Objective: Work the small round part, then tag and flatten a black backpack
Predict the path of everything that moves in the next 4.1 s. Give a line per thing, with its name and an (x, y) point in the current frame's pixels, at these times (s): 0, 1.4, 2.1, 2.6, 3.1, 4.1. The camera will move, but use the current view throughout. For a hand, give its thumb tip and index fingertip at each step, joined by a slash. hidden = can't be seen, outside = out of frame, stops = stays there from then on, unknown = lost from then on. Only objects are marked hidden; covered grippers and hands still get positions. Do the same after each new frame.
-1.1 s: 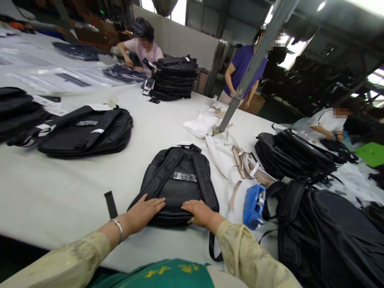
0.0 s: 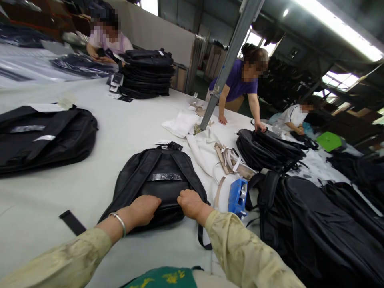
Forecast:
left hand: (155, 215)/(161, 208) (168, 207)/(174, 206) (128, 227)/(148, 207) (132, 212)/(143, 207) (132, 210)/(139, 213) (136, 233)/(141, 213)
right hand: (181, 204)/(180, 204) (192, 212)/(191, 209) (185, 207)/(184, 204) (187, 201)/(185, 199) (186, 203)/(184, 203) (151, 212)/(146, 210)

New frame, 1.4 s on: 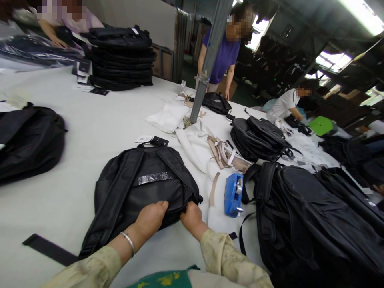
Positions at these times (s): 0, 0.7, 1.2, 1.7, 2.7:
left hand: (158, 214)/(165, 212) (113, 243)/(135, 216) (115, 226)/(128, 218) (114, 224)/(123, 226) (123, 247)/(127, 224)
right hand: (185, 214)/(184, 210) (178, 211)/(176, 208) (180, 204)/(177, 202) (178, 206)/(176, 206) (137, 222)/(132, 221)

